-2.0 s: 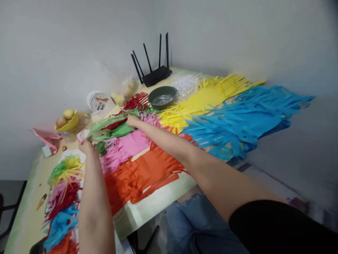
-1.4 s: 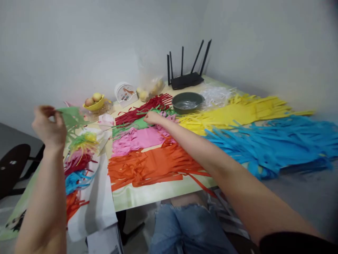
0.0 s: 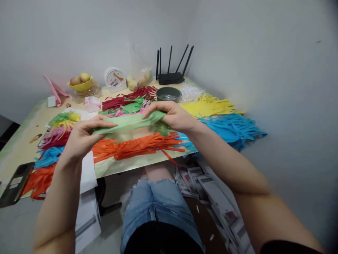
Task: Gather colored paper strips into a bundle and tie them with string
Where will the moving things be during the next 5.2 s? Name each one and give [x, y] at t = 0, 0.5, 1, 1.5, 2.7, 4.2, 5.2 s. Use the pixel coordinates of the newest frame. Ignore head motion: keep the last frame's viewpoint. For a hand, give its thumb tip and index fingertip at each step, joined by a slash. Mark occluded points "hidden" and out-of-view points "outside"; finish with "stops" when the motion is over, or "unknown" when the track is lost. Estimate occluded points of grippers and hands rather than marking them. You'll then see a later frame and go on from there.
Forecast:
green fringed paper sheet: [129, 123] [136, 134] [139, 133] [135, 131] [137, 130] [139, 134] [139, 139]
left hand: [112, 134]/[116, 126] [126, 134]/[126, 135] [131, 139]/[111, 145] [128, 136]/[122, 141] [125, 136]/[122, 135] [134, 139]/[134, 141] [134, 142]/[137, 140]
right hand: [154, 121]/[145, 118] [162, 126]/[155, 127] [160, 137]/[146, 126] [146, 130]/[152, 131] [150, 129]/[149, 129] [149, 133]/[146, 133] [149, 140]/[146, 144]

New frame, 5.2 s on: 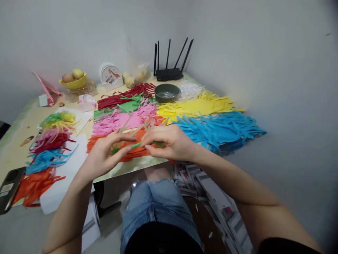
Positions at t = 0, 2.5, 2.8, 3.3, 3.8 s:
green fringed paper sheet: [136, 145] [102, 102] [120, 112] [119, 105] [116, 119]
left hand: [131, 149]/[134, 146] [99, 93]/[96, 88] [122, 98]/[122, 99] [123, 102]/[124, 103] [121, 102]/[121, 102]
right hand: [147, 146]/[143, 151] [163, 85]/[165, 85] [135, 98]/[136, 96] [123, 101]/[126, 101] [118, 98]/[123, 99]

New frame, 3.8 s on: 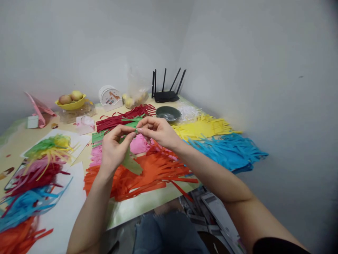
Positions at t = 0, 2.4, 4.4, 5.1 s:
green fringed paper sheet: [131, 155] [64, 134] stops
white string: hidden [190, 106] [202, 77] [219, 67]
left hand: [136, 134]/[135, 133] [114, 132]/[124, 128] unknown
right hand: [136, 132]/[137, 130] [189, 103]/[190, 103] [213, 57]/[209, 61] [216, 67]/[217, 63]

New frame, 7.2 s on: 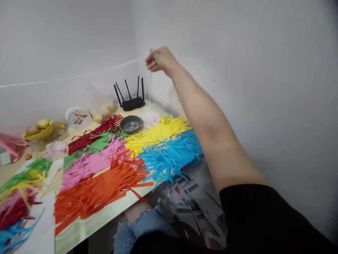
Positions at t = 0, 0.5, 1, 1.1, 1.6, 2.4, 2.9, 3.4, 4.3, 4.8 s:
white string: [100, 71] [96, 114] [67, 239] [69, 248] [106, 183] [98, 173] [98, 175] [67, 214] [58, 225] [66, 220]
right hand: [151, 51]/[147, 66] [123, 71]/[125, 85] [65, 235]/[80, 228] [59, 245]/[73, 238] [113, 156]/[113, 156] [127, 119]/[129, 120] [87, 160]/[93, 156] [68, 191]/[75, 191] [57, 199]/[65, 198] [65, 218]/[74, 216]

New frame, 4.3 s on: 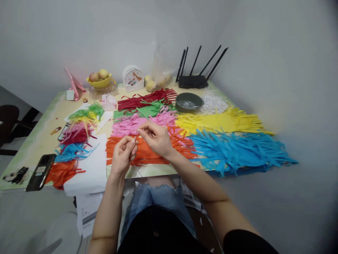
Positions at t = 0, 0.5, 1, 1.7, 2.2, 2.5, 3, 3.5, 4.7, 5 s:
white string: [135, 152] [135, 152] [136, 166] [141, 161] [139, 163] [139, 156] [145, 156] [143, 151] [145, 157] [144, 156]
orange paper tassel: [62, 172] [62, 172] [62, 172] [63, 172] [70, 157] [130, 151] [137, 154] stops
left hand: [138, 140]/[135, 144] [129, 144]/[129, 148] [133, 165]/[135, 170] [55, 159]/[58, 159] [72, 142]/[67, 142] [129, 146]/[125, 145] [135, 148]/[133, 146] [132, 143]/[131, 140] [131, 143]/[130, 141] [134, 145]/[134, 143]
right hand: [137, 131]/[138, 134] [135, 150]/[138, 153] unknown

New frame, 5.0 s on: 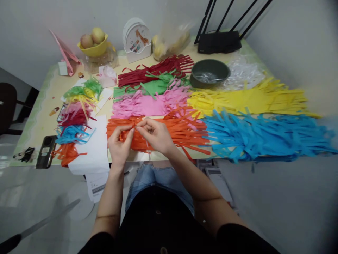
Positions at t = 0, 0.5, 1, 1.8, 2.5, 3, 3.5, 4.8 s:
orange paper tassel: [136, 138] [139, 146] [136, 147] stops
black smartphone: [46, 152] [46, 152] [46, 151] [33, 157] [32, 155] [45, 148] [41, 157] [41, 157]
blue paper tassel: [73, 134] [73, 134] [73, 134] [73, 134] [73, 134] [73, 134] [69, 136] [19, 130]
left hand: [133, 130]/[132, 128] [137, 135]/[138, 136] [62, 145]/[64, 143] [30, 156]/[28, 158] [29, 147]/[27, 157] [52, 151]/[45, 152] [78, 143]/[81, 143] [19, 121]/[22, 123]
right hand: [136, 129]/[138, 129] [137, 128]/[141, 129] [158, 113]/[165, 114] [159, 121]/[165, 119] [156, 120]/[162, 118] [157, 119]/[163, 118] [155, 121]/[161, 120] [148, 121]/[151, 120]

